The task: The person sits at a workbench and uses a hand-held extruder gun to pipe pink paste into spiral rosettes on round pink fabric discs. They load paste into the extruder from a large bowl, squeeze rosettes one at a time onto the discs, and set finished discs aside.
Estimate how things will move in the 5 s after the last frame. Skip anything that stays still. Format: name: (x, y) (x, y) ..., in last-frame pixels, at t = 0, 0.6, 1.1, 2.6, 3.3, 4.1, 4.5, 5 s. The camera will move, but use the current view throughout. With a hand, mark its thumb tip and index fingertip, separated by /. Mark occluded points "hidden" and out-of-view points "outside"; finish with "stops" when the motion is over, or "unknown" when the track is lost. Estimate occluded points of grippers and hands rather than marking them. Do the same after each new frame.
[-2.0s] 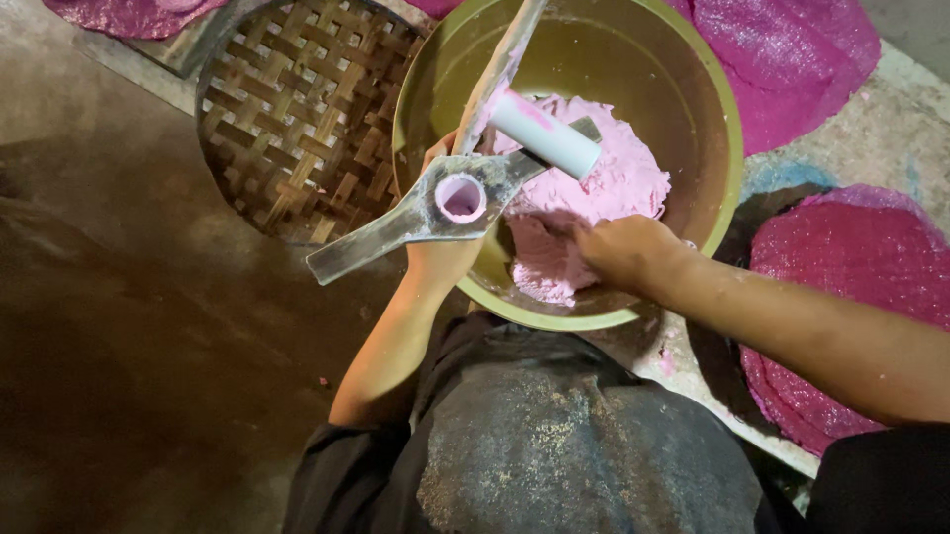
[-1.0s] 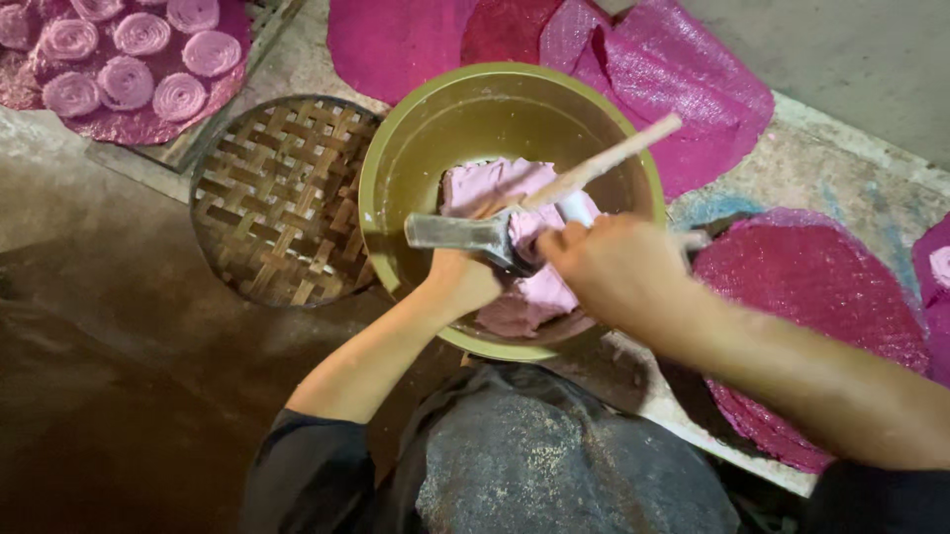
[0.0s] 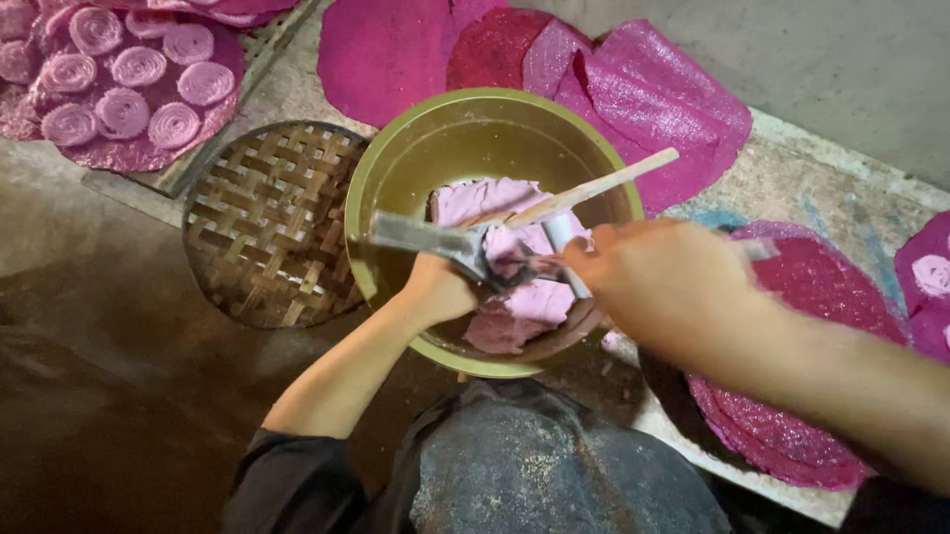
extruder barrel with wooden handles: (478, 252) (472, 249) (453, 231) (521, 289) (515, 281) (915, 375) (811, 353) (791, 379)
extruder plunger with wooden handles: (549, 212) (541, 190) (497, 145) (668, 289) (573, 282) outside (913, 378) (890, 382)
thin spatula stick: (537, 261) (547, 251) (483, 178) (496, 240) stops
round tray covered with dark pink mesh: (787, 356) (787, 356) (787, 356) (787, 356) (787, 356) (739, 339) (752, 342) (776, 347)
left hand: (503, 281)/(502, 232) (504, 256)/(501, 195) (482, 228)/(461, 180) (555, 320)/(552, 284) (570, 291)/(577, 244) (660, 291)/(661, 265) (650, 313)/(623, 267) (780, 278)/(814, 251)
right hand: (614, 280)/(592, 262) (633, 276)/(610, 260) (574, 259)/(546, 198) (655, 299)/(649, 236) (601, 369)/(554, 310) outside/(874, 395) outside/(795, 387) (927, 433)/(813, 428)

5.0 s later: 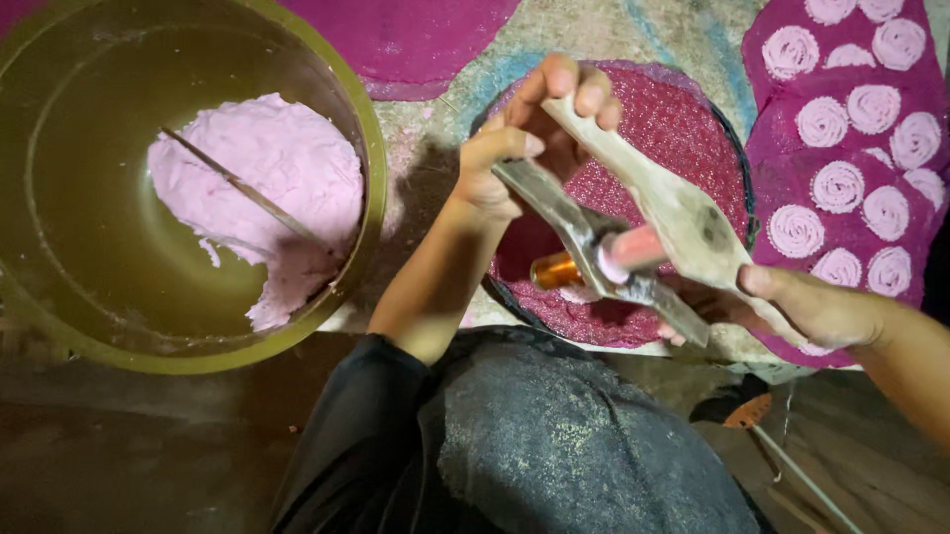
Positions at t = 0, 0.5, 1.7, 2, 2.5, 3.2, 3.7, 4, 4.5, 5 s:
extruder barrel with wooden handles: (597, 255) (570, 231) (557, 198) (570, 235) (535, 202) (594, 188) (600, 170) (643, 175) (706, 198) (706, 188)
extruder plunger with wooden handles: (695, 230) (633, 208) (622, 179) (639, 212) (597, 183) (663, 183) (660, 166) (714, 188) (784, 216) (789, 205)
left hand: (531, 147)/(560, 95) (472, 100)/(494, 94) (456, 29)/(497, 35) (469, 76)/(507, 84) (425, 37)/(468, 47) (543, 48)/(556, 72) (544, 178)/(553, 156) (518, 196)/(522, 173) (492, 219)/(508, 212) (499, 142)/(488, 107)
right hand: (747, 271)/(663, 281) (677, 249)/(654, 298) (670, 235)/(650, 285) (689, 263)/(664, 318) (642, 237)/(626, 291) (707, 241)/(666, 238) (690, 218)/(657, 229) (745, 255)/(674, 238) (798, 292)/(706, 235) (813, 276)/(717, 221)

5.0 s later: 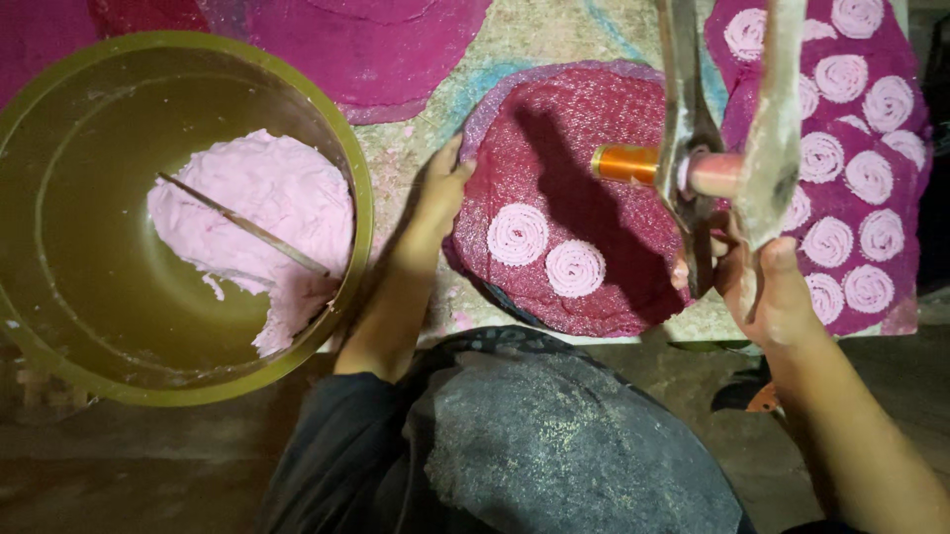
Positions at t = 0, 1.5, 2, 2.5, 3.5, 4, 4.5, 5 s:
extruder barrel with wooden handles: (680, 171) (537, 191) (547, 192) (534, 197) (575, 161) (583, 144) (662, 159) (731, 170)
extruder plunger with wooden handles: (760, 178) (578, 162) (591, 162) (578, 167) (624, 137) (627, 131) (710, 161) (788, 178)
left hand: (481, 151)/(468, 119) (389, 56)/(441, 71) (411, 55)/(458, 71) (401, 59)/(446, 76) (476, 23)/(525, 27) (546, 171)/(556, 140) (501, 175)/(513, 179) (491, 136)/(494, 106)
right hand: (790, 242)/(697, 202) (624, 197)/(632, 249) (637, 193)/(644, 253) (624, 198)/(632, 254) (663, 174)/(662, 218) (654, 171)/(644, 203) (736, 213)/(665, 199) (818, 232)/(727, 218)

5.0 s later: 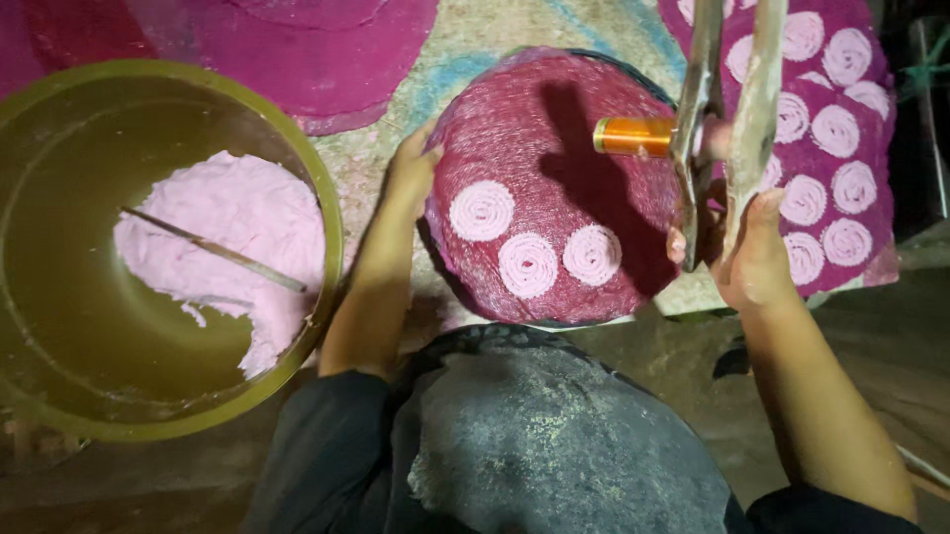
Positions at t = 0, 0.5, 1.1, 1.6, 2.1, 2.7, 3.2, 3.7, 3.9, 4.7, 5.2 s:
extruder barrel with wooden handles: (693, 141) (548, 190) (494, 171) (513, 140) (514, 133) (501, 128) (528, 142) (478, 162) (514, 161) (566, 154) (627, 162)
extruder plunger with wooden handles: (750, 142) (593, 163) (521, 142) (543, 106) (543, 100) (529, 93) (551, 106) (497, 135) (533, 133) (595, 136) (657, 154)
left hand: (453, 132)/(454, 101) (415, 129)/(450, 80) (343, 67)/(393, 92) (341, 20)/(397, 50) (347, 7)/(400, 36) outside/(393, 28) (391, 32)/(422, 56) (339, 57)/(372, 79) (382, 51)/(411, 73) (507, 183)/(504, 139) (507, 175)/(511, 157)
right hand: (783, 194)/(696, 189) (630, 192)/(614, 246) (556, 162)/(573, 183) (587, 128)/(604, 149) (583, 120)/(598, 141) (567, 114)/(579, 125) (594, 127)/(609, 147) (537, 155)/(545, 169) (568, 153)/(580, 172) (626, 172)/(617, 204) (681, 211)/(636, 228)

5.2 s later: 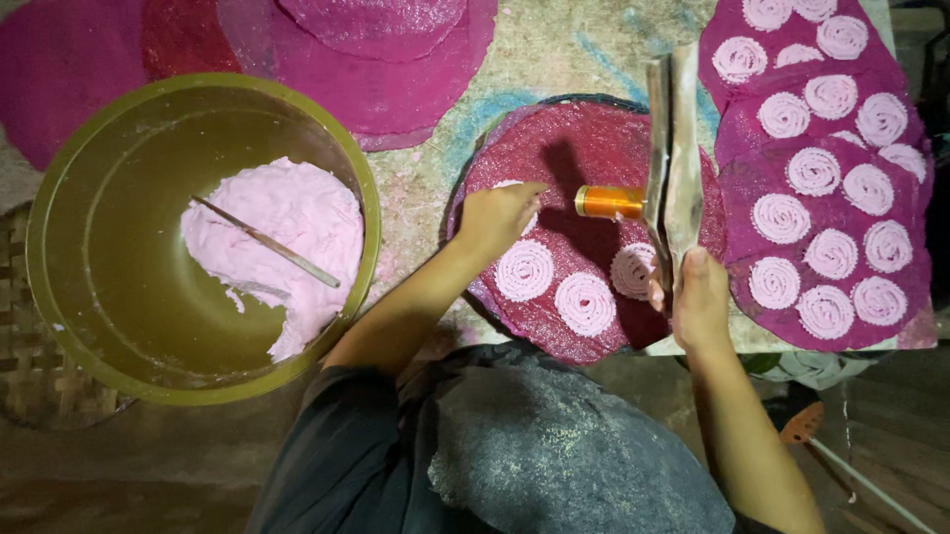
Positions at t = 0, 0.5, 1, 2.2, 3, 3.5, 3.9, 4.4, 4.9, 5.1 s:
extruder barrel with wooden handles: (653, 200) (645, 199) (435, 455) (167, 303) (201, 281) (114, 330) (119, 325) (117, 322) (116, 321) (112, 315)
extruder plunger with wooden handles: (683, 196) (684, 196) (527, 466) (192, 203) (188, 196) (65, 240) (67, 239) (63, 239) (60, 237) (59, 230)
thin spatula stick: (266, 240) (266, 240) (266, 240) (266, 240) (266, 240) (293, 208) (256, 274) (339, 306) (313, 297) (319, 296)
pink spiral paste rosette: (512, 206) (512, 206) (512, 206) (518, 200) (112, 309) hidden hidden hidden hidden hidden
left hand: (538, 204)/(543, 188) (557, 217)/(564, 166) (522, 468)/(543, 433) (223, 305)/(221, 286) (221, 273)/(177, 237) (144, 299)/(67, 281) (151, 297)/(68, 279) (143, 295)/(68, 277) (142, 296)/(74, 274) (147, 295)/(75, 275)
right hand: (703, 250)/(658, 265) (675, 263)/(661, 243) (589, 452)/(582, 394) (499, 198)/(528, 174) (178, 309)/(166, 295) (306, 210)/(316, 200) (292, 291)/(281, 281) (370, 315)/(349, 308) (349, 307)/(326, 287) (350, 302)/(324, 290)

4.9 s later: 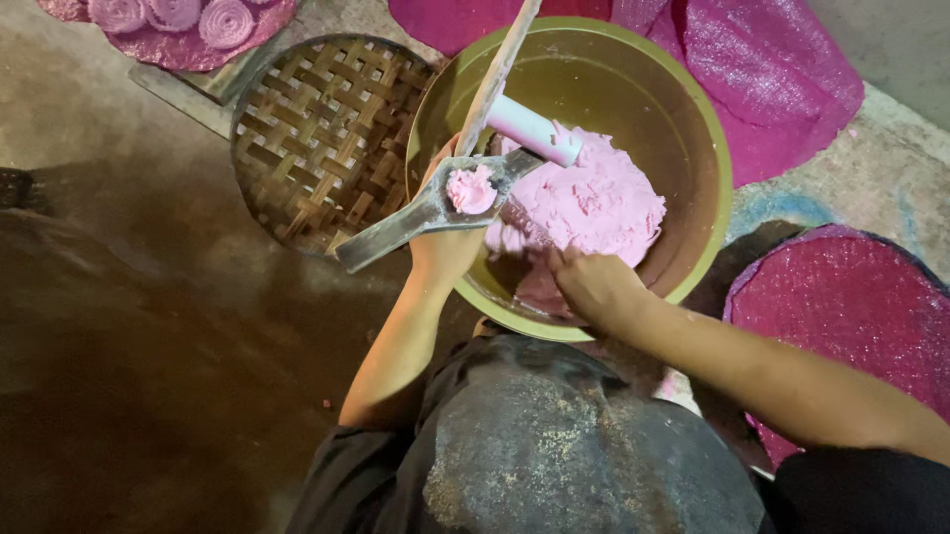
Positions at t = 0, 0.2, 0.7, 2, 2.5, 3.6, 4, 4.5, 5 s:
extruder barrel with wooden handles: (466, 193) (469, 186) (563, 203) (532, 173) (515, 176) (536, 146) (547, 138) (503, 80) (661, 257)
extruder plunger with wooden handles: (491, 104) (499, 100) (624, 157) (598, 91) (585, 120) (602, 56) (607, 35) (584, 14) (932, 301)
thin spatula stick: (540, 258) (583, 268) (628, 216) (659, 217) (636, 204) (632, 135) (636, 184) (683, 208) (754, 245)
left hand: (500, 187)/(470, 137) (502, 188)/(477, 140) (578, 220)/(579, 174) (545, 158)/(534, 88) (540, 189)/(536, 151) (551, 154)/(557, 92) (567, 142)/(558, 90) (533, 124)/(539, 109) (685, 305)/(705, 258)
right hand: (571, 287)/(559, 258) (618, 292)/(593, 266) (683, 237)/(642, 215) (676, 229)/(663, 214) (744, 259)/(715, 231) (686, 219)/(685, 163) (630, 216)/(627, 175) (638, 226)/(639, 178) (936, 283)/outside

